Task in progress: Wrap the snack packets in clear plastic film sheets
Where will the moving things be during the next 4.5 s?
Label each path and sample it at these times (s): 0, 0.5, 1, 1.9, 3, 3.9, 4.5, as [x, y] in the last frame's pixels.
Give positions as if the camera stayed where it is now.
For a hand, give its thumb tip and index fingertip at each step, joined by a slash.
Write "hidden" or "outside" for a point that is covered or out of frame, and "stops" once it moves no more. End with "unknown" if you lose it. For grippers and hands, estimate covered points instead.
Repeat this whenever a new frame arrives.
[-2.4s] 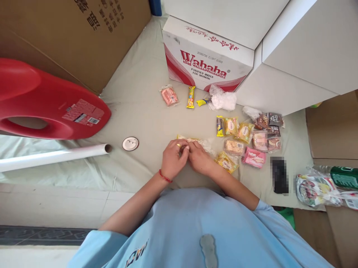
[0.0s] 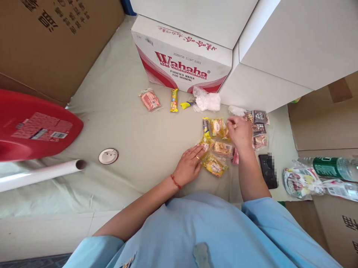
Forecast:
clear plastic film sheet: [237, 112] [226, 122] [181, 160] [169, 156] [170, 153] [168, 161] [169, 155]
left hand: [200, 163]/[208, 149] [185, 159]/[188, 152] [184, 168]/[180, 146] [146, 146]/[143, 149] [182, 168]/[182, 165] [140, 154]/[144, 162] [156, 160]/[158, 154]
right hand: [228, 123]/[226, 121] [234, 128]/[235, 129] [192, 158]/[195, 157] [199, 162]/[192, 161] [182, 165]/[183, 147] [195, 155]/[191, 144] [177, 171]/[172, 158]

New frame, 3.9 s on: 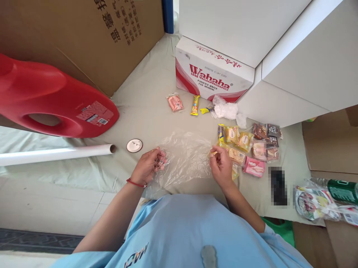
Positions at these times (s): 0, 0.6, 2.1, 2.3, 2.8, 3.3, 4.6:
pink snack packet: [175, 103] [175, 103] [178, 159] [180, 164] [183, 164] stops
yellow snack bar: [195, 105] [195, 105] [195, 105] [195, 105] [195, 105] [195, 105] [191, 116]
black and yellow snack bar: [221, 134] [221, 134] [221, 134] [221, 134] [221, 134] [213, 124] [196, 116]
black and yellow snack bar: [206, 110] [206, 110] [206, 110] [206, 110] [206, 110] [206, 110] [194, 115]
left hand: [164, 147]/[164, 156] [178, 155]/[179, 149] [170, 153]/[175, 140] [169, 151]/[173, 139] [167, 162]/[171, 147] stops
right hand: [211, 156]/[208, 145] [191, 169]/[188, 156] [187, 166]/[181, 163] [186, 169]/[180, 164] [210, 147]/[207, 141] [217, 127]/[215, 127] [197, 124]/[197, 121]

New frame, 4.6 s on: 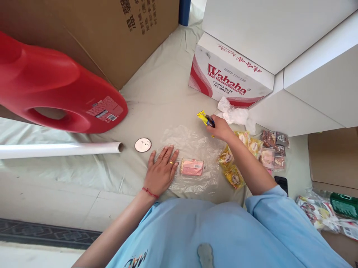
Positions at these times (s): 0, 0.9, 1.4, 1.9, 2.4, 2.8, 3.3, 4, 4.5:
clear plastic film sheet: [190, 160] [192, 162] [192, 158] [189, 158] [185, 150] [187, 149] [183, 160] [185, 160] [184, 158]
pink snack packet: [192, 167] [199, 170] [205, 163] [197, 173] [197, 173] [197, 173] [190, 173] [190, 169] hidden
yellow snack bar: [204, 118] [200, 150] [203, 151] [205, 154] [179, 164] [180, 159] [183, 154] [182, 153] [178, 160]
black and yellow snack bar: [208, 119] [206, 150] [208, 149] [210, 152] [184, 165] [188, 163] [190, 157] [189, 154] [183, 160]
black and yellow snack bar: [206, 118] [201, 148] [203, 149] [206, 151] [180, 161] [183, 158] [185, 153] [184, 151] [179, 156]
left hand: [176, 164]/[180, 150] [185, 169]/[194, 161] [182, 159]/[185, 145] [172, 179]/[166, 157] [186, 189]/[193, 180] [184, 192]/[191, 181] [156, 162]/[156, 153] [174, 166]/[181, 160] [167, 169]/[171, 161]
right hand: [209, 127]/[208, 124] [202, 156]/[203, 153] [203, 155]/[204, 152] [207, 156]/[208, 155] [187, 171]/[183, 163] [187, 167]/[184, 159] [191, 160]/[188, 153] [184, 157]/[188, 145] [179, 165]/[183, 149]

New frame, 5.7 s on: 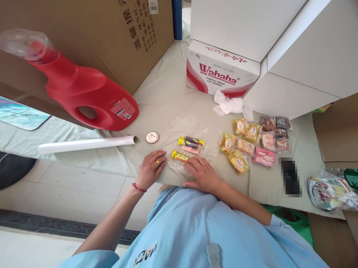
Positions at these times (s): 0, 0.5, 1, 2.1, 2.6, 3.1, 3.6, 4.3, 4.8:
clear plastic film sheet: [187, 145] [186, 146] [189, 136] [188, 136] [187, 136] [189, 135] [190, 137] [191, 139] [195, 137]
yellow snack bar: [180, 156] [180, 156] [180, 156] [192, 149] [196, 150] [195, 149] [196, 150] [196, 151] [196, 153]
black and yellow snack bar: [194, 141] [194, 141] [194, 141] [189, 129] [190, 129] [190, 130] [193, 129] [187, 135] [192, 136]
black and yellow snack bar: [188, 143] [188, 143] [188, 143] hidden [191, 141] [193, 142] [194, 143] [195, 145] [197, 146]
left hand: [164, 162]/[168, 160] [167, 147]/[169, 147] [175, 130]/[172, 133] [187, 149]/[191, 144] [188, 149]/[191, 144] [186, 143]/[189, 135] [186, 138]/[187, 139] [186, 139]/[187, 139] [193, 137]/[193, 138]
right hand: [184, 183]/[183, 166] [205, 155]/[200, 154] [207, 145]/[205, 148] [190, 137]/[190, 139] [198, 135]/[196, 133] [199, 135]/[198, 134] [201, 136]/[200, 134] [193, 145]/[192, 144] [202, 129]/[200, 130]

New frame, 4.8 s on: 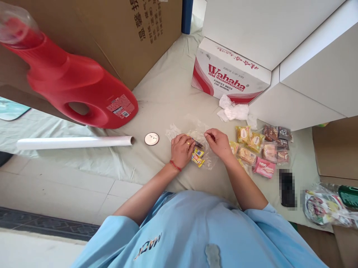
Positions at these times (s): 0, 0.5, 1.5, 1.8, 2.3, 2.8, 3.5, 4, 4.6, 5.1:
clear plastic film sheet: [196, 141] [194, 140] [193, 138] [194, 140] [190, 136] [188, 142] [187, 144] [196, 148] [197, 152] [197, 152]
yellow snack bar: [197, 159] [197, 159] [198, 158] [198, 157] [199, 157] [188, 149] [187, 149] hidden hidden hidden
left hand: [195, 143]/[195, 143] [196, 143]/[196, 141] [198, 141]/[197, 145] [199, 141]/[198, 144] [196, 141]/[194, 147] [179, 135]/[180, 133] [180, 138]/[170, 127] [194, 154]/[197, 149] [200, 163]/[201, 147] [202, 160]/[200, 146]
right hand: [206, 135]/[203, 136] [207, 154]/[207, 156] [200, 146]/[196, 146] [207, 134]/[209, 129] [200, 145]/[196, 139] [196, 160]/[186, 150] [195, 160]/[185, 152] [195, 158]/[189, 156] [212, 157]/[214, 151] [208, 161]/[209, 164]

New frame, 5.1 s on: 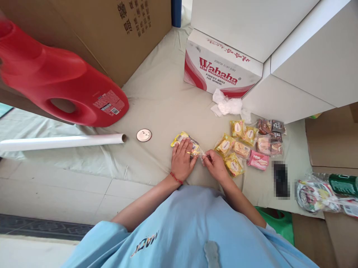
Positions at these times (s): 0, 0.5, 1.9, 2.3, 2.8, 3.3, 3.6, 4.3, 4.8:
film-wrapped yellow snack packet: [225, 145] [225, 145] [225, 145] [225, 145] [225, 145] [225, 145] [225, 145] [231, 135] [234, 131]
clear plastic film sheet: [191, 147] [188, 145] [182, 139] [190, 153] [250, 177] [244, 179] [245, 178] [244, 164] [248, 159]
pink snack packet: hidden hidden hidden [191, 155] [250, 177] [245, 179] [246, 178] hidden hidden
left hand: [197, 155]/[194, 141] [193, 160]/[195, 142] [174, 144]/[172, 141] [187, 150]/[185, 146] [219, 167]/[215, 161] [209, 163]/[206, 160] [223, 178]/[237, 181] [235, 159]/[245, 153] [232, 157]/[241, 150]
right hand: [203, 156]/[204, 159] [193, 147]/[198, 149] [186, 146]/[183, 139] [195, 150]/[192, 143] [258, 179]/[252, 167] [249, 178]/[243, 169] [252, 181]/[249, 172] [243, 170]/[246, 160] [248, 165]/[249, 155]

